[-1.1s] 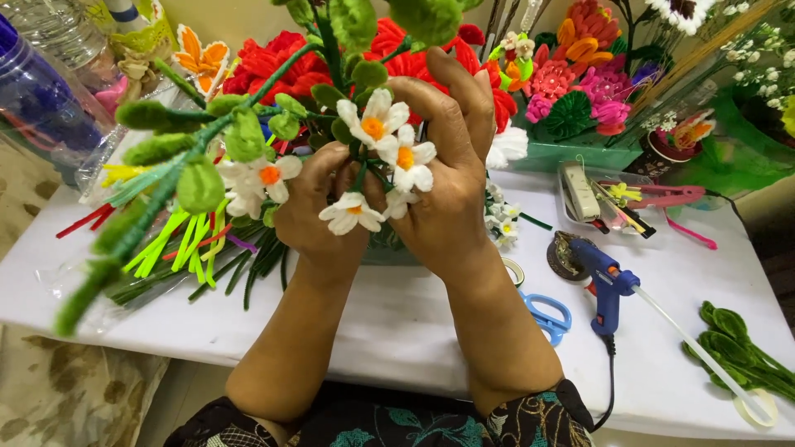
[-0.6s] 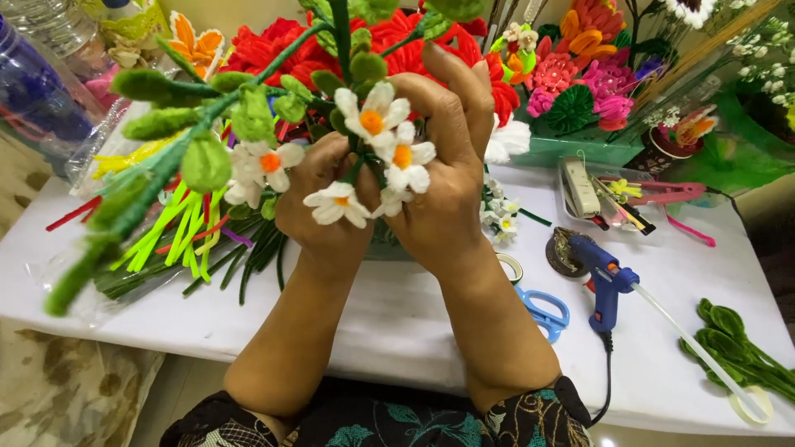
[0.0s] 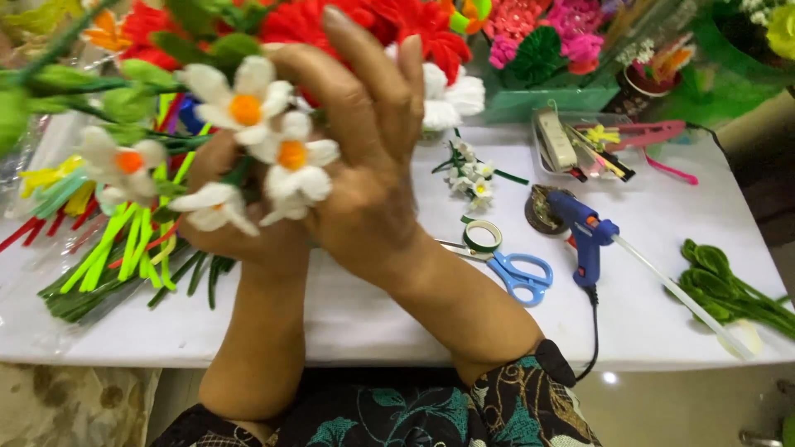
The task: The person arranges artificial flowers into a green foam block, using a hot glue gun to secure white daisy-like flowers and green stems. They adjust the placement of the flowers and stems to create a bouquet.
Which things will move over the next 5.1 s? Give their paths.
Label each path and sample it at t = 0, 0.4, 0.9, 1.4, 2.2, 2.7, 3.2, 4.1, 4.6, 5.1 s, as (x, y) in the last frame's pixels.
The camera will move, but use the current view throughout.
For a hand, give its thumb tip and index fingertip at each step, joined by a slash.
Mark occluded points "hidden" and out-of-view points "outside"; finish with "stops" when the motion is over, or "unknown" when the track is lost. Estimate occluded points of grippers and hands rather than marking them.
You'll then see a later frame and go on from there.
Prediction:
white daisy sprig with green leafy stems: (242, 149) (237, 150) (254, 158) (266, 128) (254, 121) (265, 118) (268, 133) (275, 139) (270, 138) (266, 139)
left hand: (248, 142)/(250, 131) (221, 156)/(246, 112) (267, 137)/(264, 140) (264, 130)/(256, 128) (266, 150)/(259, 137) (266, 130)/(257, 109) (269, 139)/(256, 123) (267, 148)/(255, 133) (265, 138)/(257, 126) (263, 141)/(266, 134)
right hand: (266, 140)/(280, 63) (250, 126)/(263, 100) (290, 132)/(298, 84) (270, 121)/(278, 116) (276, 121)/(297, 129) (261, 115)/(289, 115) (279, 112)/(297, 117) (311, 134)/(303, 90) (287, 148)/(289, 103) (301, 138)/(284, 123)

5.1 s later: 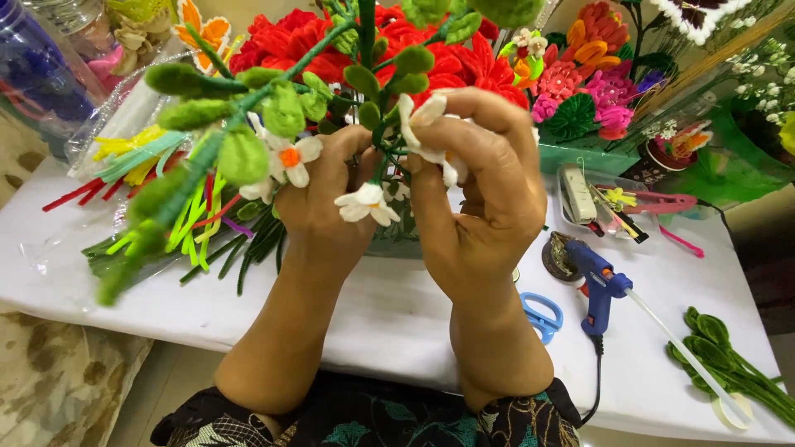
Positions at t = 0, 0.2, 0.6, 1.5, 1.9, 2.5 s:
white daisy sprig with green leafy stems: (383, 143) (386, 144) (389, 144) (431, 133) (413, 114) (392, 132)
left hand: (367, 145)/(371, 140) (370, 155)/(368, 134) (314, 177)/(307, 133) (367, 144)/(324, 78) (363, 159)/(329, 121) (363, 176)/(340, 149)
right hand: (424, 146)/(421, 132) (416, 148)/(435, 129) (413, 136)/(444, 111) (463, 120)/(482, 90) (469, 119)/(472, 72) (430, 155)/(442, 94)

